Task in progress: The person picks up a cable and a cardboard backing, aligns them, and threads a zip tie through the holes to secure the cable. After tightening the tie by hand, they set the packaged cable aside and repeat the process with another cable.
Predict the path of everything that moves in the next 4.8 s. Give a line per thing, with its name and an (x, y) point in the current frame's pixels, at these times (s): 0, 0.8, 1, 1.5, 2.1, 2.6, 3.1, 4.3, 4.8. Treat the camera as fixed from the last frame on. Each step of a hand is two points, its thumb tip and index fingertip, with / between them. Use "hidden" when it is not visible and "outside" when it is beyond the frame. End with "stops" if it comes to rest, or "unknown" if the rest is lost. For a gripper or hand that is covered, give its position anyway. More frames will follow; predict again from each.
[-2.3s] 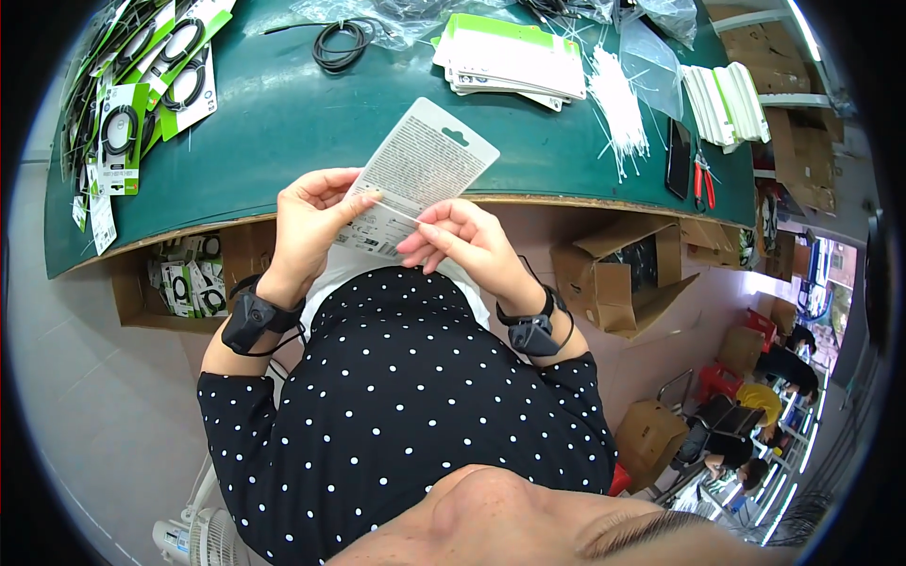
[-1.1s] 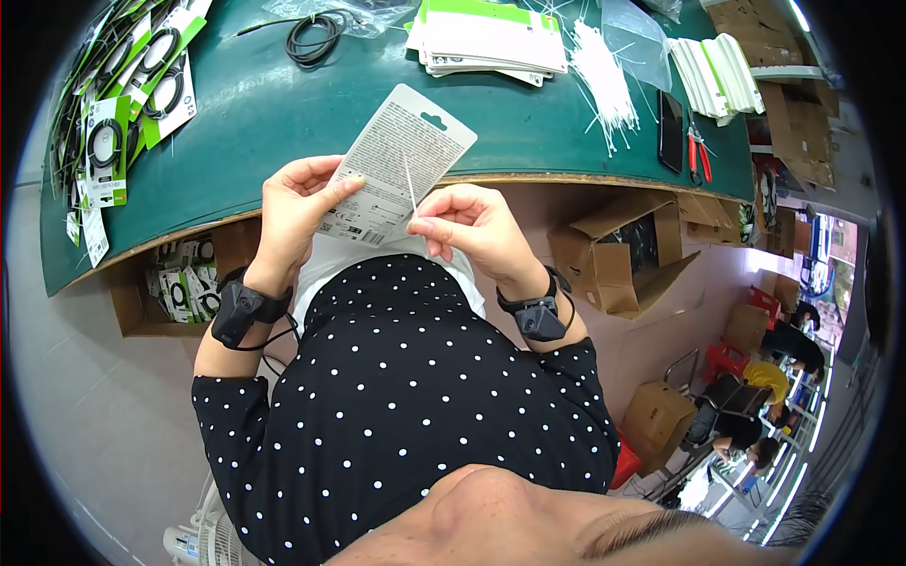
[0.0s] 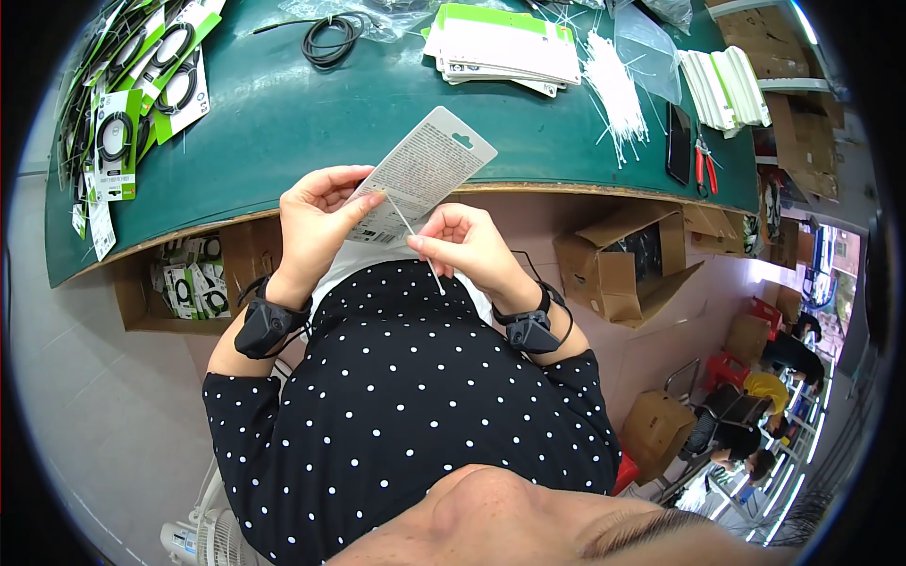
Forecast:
printed cardboard backing card: (415, 177) (421, 190) (424, 194) (417, 257) (422, 267) (426, 267) (424, 269) (434, 274) (434, 274)
white zip tie: (415, 236) (427, 250) (429, 250) (421, 252) (417, 235) (434, 212) (426, 239) (438, 243) (426, 252)
left hand: (373, 199)/(369, 170) (392, 204)/(389, 184) (393, 206)/(393, 185) (409, 235)/(410, 217) (416, 244)/(420, 230) (422, 252)/(424, 234) (425, 255)/(426, 236) (436, 262)/(427, 249) (437, 258)/(430, 245)
right hand: (411, 242)/(423, 243) (422, 253)/(434, 256) (422, 252)/(435, 255) (427, 250)/(414, 234) (427, 240)/(415, 224) (437, 228)/(431, 189) (434, 239)/(433, 231) (455, 247)/(448, 233) (453, 258)/(439, 248)

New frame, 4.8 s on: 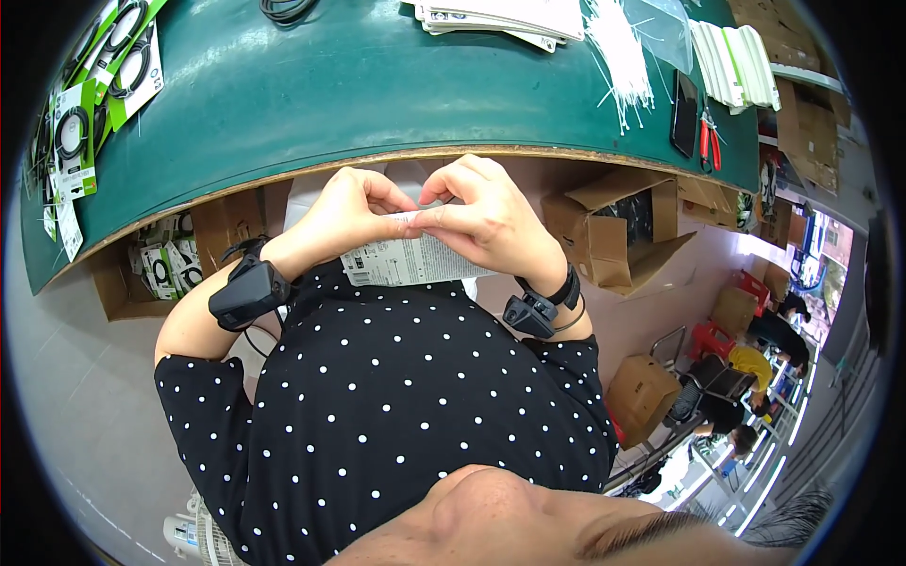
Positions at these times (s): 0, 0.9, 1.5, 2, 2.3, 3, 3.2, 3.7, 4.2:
printed cardboard backing card: (413, 248) (400, 277) (395, 279) (398, 275) stops
white zip tie: (403, 224) (383, 238) (393, 245) (394, 237) (387, 230) (391, 253) stops
left hand: (416, 230)/(408, 215) (365, 288)/(377, 276) (366, 283)/(376, 273) (368, 280)/(377, 271) (370, 275)/(377, 262) (371, 275)/(374, 257) (372, 281)/(378, 266) (370, 278)/(379, 260) (372, 274)/(379, 253)
right hand: (434, 231)/(417, 222) (390, 228)/(387, 232) (384, 227)/(387, 223) (410, 212)/(397, 200) (405, 219)/(388, 200) (409, 244)/(404, 241) (408, 253)/(403, 249) (412, 256)/(404, 250) (411, 248)/(404, 247)

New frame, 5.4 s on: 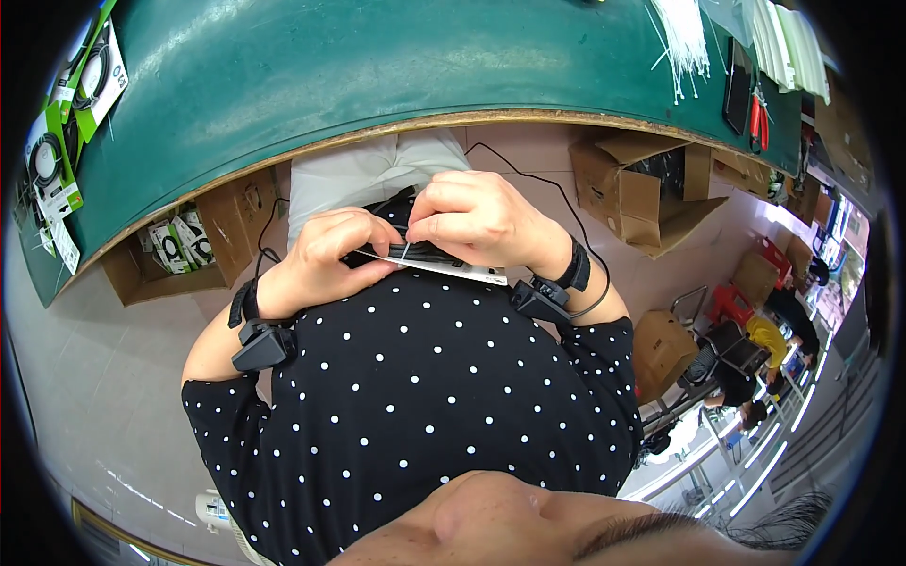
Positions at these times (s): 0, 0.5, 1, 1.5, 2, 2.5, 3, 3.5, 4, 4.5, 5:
white zip tie: (406, 248) (408, 245) (405, 243) (408, 240) (423, 221) (423, 222) (415, 259) (416, 257) (414, 258) (414, 253) (411, 247)
right hand: (427, 234)/(423, 237) (427, 230)/(422, 232) (423, 229)/(418, 231) (431, 229)/(422, 228) (439, 207)/(433, 206) (440, 209)/(434, 208) (439, 254)/(438, 248) (441, 251)/(439, 245) (441, 251)/(437, 246) (439, 250)/(439, 247) (437, 240)/(435, 237)

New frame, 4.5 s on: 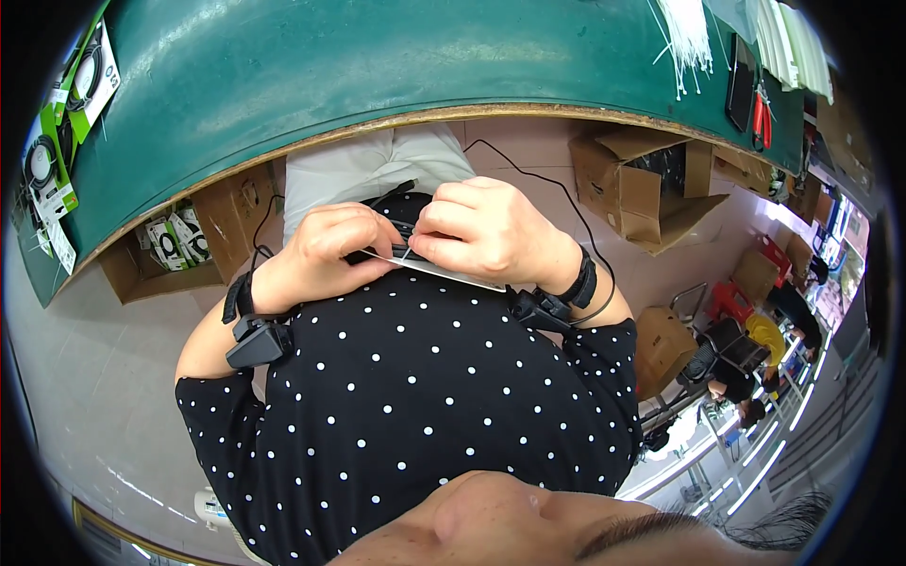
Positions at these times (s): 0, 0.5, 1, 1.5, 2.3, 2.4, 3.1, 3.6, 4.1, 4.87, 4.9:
printed cardboard backing card: (425, 267) (423, 258) (421, 248) (421, 242) (423, 250) (423, 248) (424, 236) (414, 213) (408, 227) stops
white zip tie: (408, 250) (405, 244) (401, 236) (400, 227) (404, 239) (404, 239) (405, 205) (392, 208) (391, 213) (398, 209) (399, 208)
coiled black cable: (401, 238) (401, 234) (399, 230) (398, 222) (401, 230) (401, 230) (407, 219) hidden hidden hidden hidden
left hand: (384, 262)/(377, 254) (388, 255)/(379, 245) (391, 248)/(377, 234) (394, 240)/(382, 224) (390, 248)/(380, 235) (389, 247)/(379, 234) (394, 234)/(379, 219) (391, 210)/(373, 197) (399, 209)/(382, 194) (400, 211)/(393, 186) (400, 211)/(393, 186)
right hand: (434, 247)/(433, 245) (431, 238)/(429, 234) (421, 227)/(417, 224) (425, 228)/(420, 223) (426, 240)/(421, 237) (426, 237)/(422, 235) (426, 201)/(422, 195) (489, 165)/(492, 149) (413, 212)/(405, 209) (415, 209)/(416, 203) (417, 206)/(419, 201)

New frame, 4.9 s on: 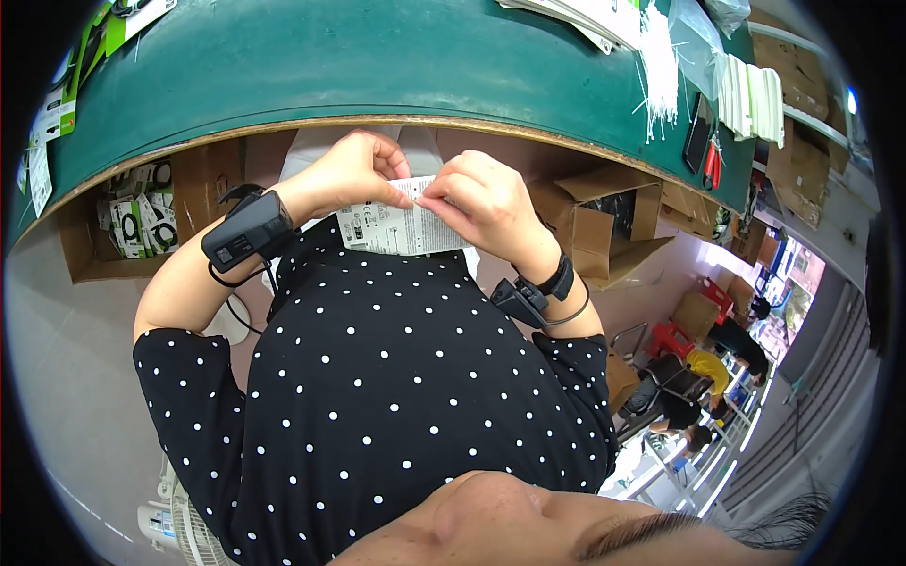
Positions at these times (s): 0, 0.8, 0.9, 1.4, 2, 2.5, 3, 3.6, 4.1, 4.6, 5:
printed cardboard backing card: (411, 219) (412, 220) (413, 220) (416, 223) (417, 224) (418, 219) (418, 219) (418, 217) (419, 221) (437, 239) (435, 253)
white zip tie: (415, 202) (414, 204) (416, 202) (414, 198) (417, 199) (428, 199) (423, 199) (426, 195) (420, 197) (434, 214) (429, 232)
coiled black cable: hidden hidden hidden hidden hidden hidden hidden hidden hidden (424, 219) (421, 237)
left hand: (408, 209)/(404, 186) (407, 208)/(403, 186) (408, 209)/(403, 186) (415, 208)/(404, 188) (418, 211)/(403, 189) (411, 212)/(404, 187) (412, 210)/(406, 186) (415, 202)/(404, 185) (418, 204)/(405, 188) (412, 234)/(402, 223) (399, 249)/(396, 241)
right hand: (430, 204)/(436, 198) (428, 206)/(435, 199) (429, 206)/(435, 199) (432, 201)/(435, 195) (434, 206)/(434, 197) (439, 205)/(445, 197) (434, 201)/(439, 194) (437, 197)/(438, 185) (437, 200)/(437, 194) (461, 183)/(447, 180) (445, 227)/(435, 226)

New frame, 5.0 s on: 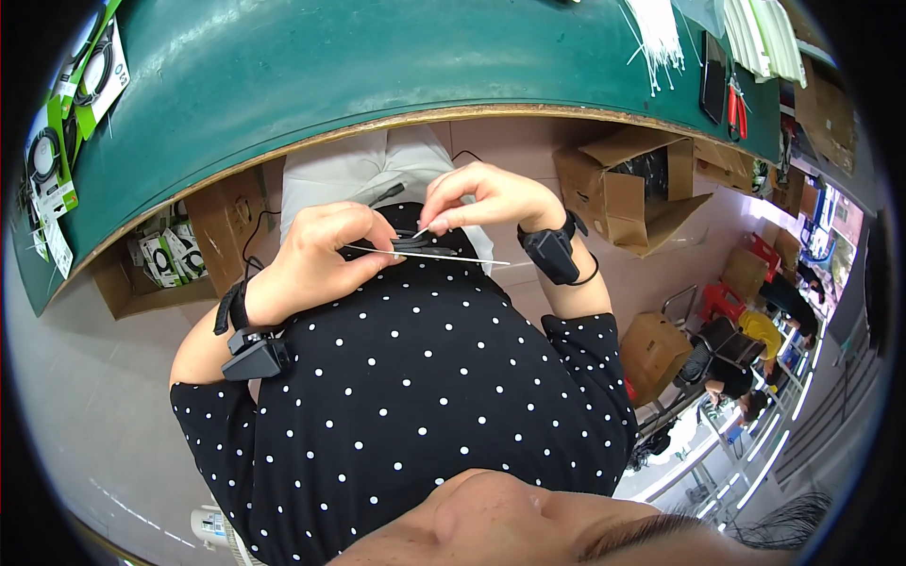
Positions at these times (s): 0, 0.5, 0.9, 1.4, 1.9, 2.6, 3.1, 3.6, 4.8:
printed cardboard backing card: (422, 256) (422, 268) (423, 271) (422, 266) (419, 258) (421, 248) (421, 251) (420, 242) (418, 223)
white zip tie: (420, 232) (416, 240) (407, 248) (403, 250) (402, 246) (401, 240) (401, 242) (402, 230) (396, 209)
left hand: (386, 257)/(379, 251) (382, 266)/(377, 261) (383, 266)/(375, 262) (381, 263)/(373, 254) (382, 256)/(373, 245) (390, 248)/(373, 236) (390, 251)/(372, 238) (391, 244)/(374, 231) (402, 215)/(379, 199)
right hand: (436, 225)/(427, 225) (428, 233)/(427, 223) (426, 239)/(428, 236) (420, 243)/(425, 238) (423, 237)/(429, 233) (419, 226)/(424, 225) (416, 229)/(420, 227) (422, 223)/(416, 218) (465, 149)/(458, 139)

